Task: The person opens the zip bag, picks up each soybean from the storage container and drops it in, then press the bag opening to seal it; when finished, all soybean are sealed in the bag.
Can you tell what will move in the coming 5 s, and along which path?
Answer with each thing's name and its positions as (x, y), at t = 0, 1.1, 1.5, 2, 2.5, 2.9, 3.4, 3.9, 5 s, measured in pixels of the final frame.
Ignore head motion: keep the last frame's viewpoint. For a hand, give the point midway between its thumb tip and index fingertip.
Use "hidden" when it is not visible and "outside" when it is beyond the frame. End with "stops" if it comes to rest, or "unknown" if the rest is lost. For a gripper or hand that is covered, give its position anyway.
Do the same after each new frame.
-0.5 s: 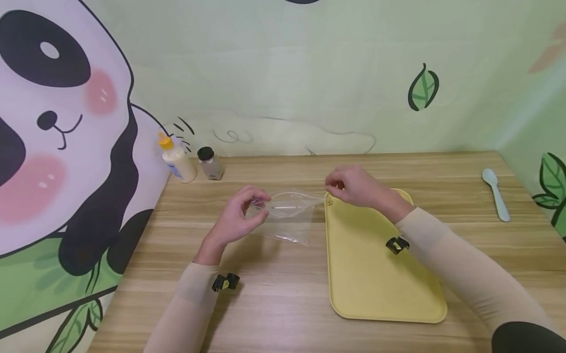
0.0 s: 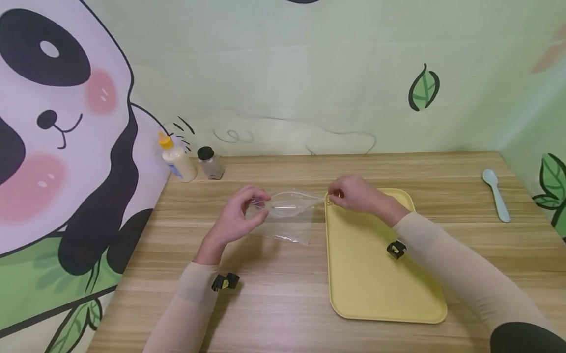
soybean: hidden hidden hidden hidden (334, 199) (335, 193) (333, 185) (324, 182) (297, 194)
right hand: (323, 197) (324, 203) (324, 204) (325, 203) (329, 200) (329, 193) (326, 185) (318, 182) (292, 195)

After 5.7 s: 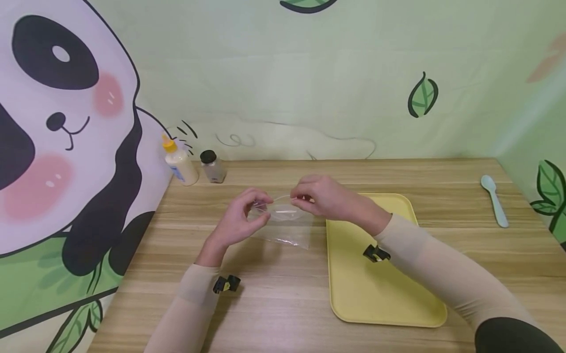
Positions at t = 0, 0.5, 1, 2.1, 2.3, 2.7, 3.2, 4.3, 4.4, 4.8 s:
right hand: (288, 200) (291, 200) (299, 192) (319, 195) (321, 198) (323, 203) (325, 205) stops

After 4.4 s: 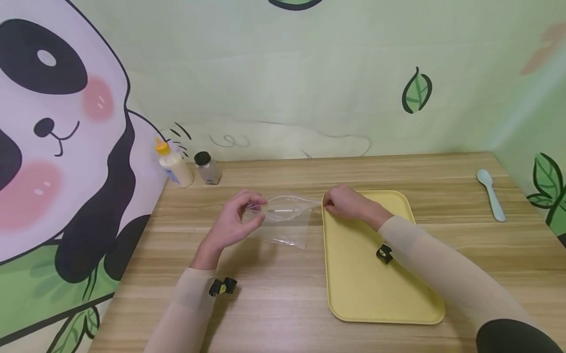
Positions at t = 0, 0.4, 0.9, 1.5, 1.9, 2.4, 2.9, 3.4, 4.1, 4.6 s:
soybean: hidden hidden (328, 199) (327, 189) (322, 185) (312, 189) (301, 197) (292, 200) hidden hidden
right hand: (321, 206) (323, 206) (321, 199) (321, 189) (316, 187) (308, 191) (297, 199) (289, 203) (291, 199) (299, 190)

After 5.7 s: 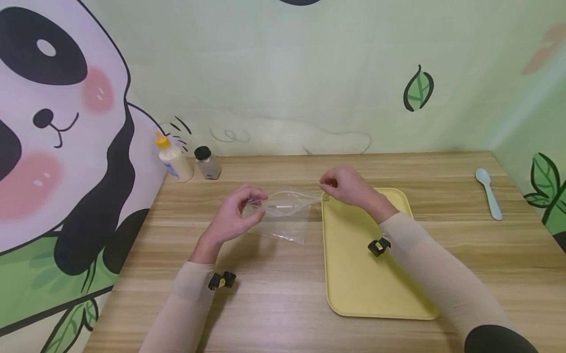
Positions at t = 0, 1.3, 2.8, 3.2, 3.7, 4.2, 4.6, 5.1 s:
soybean: hidden (326, 198) (330, 192) (331, 186) (329, 181) (319, 180) (308, 190) (303, 194)
right hand: (315, 186) (321, 198) (324, 192) (324, 188) (323, 183) (315, 182) (305, 192) (298, 196)

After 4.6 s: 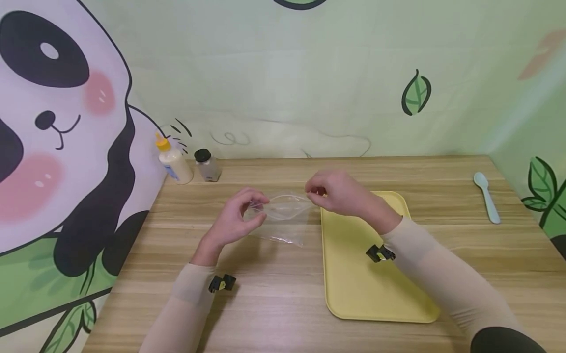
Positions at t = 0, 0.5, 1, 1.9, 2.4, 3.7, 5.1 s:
right hand: (304, 194) (297, 198) (301, 193) (312, 188) (316, 196) (317, 203) (320, 202)

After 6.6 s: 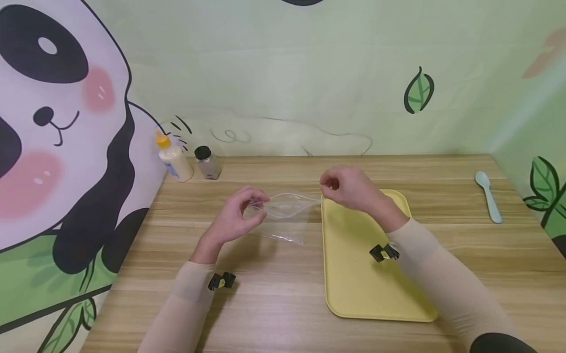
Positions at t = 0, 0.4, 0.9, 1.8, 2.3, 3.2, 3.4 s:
soybean: (322, 185) (316, 187) (305, 195) (298, 201) hidden hidden hidden
right hand: (317, 187) (311, 188) (303, 195) (295, 201) (297, 198) (311, 189) (313, 188)

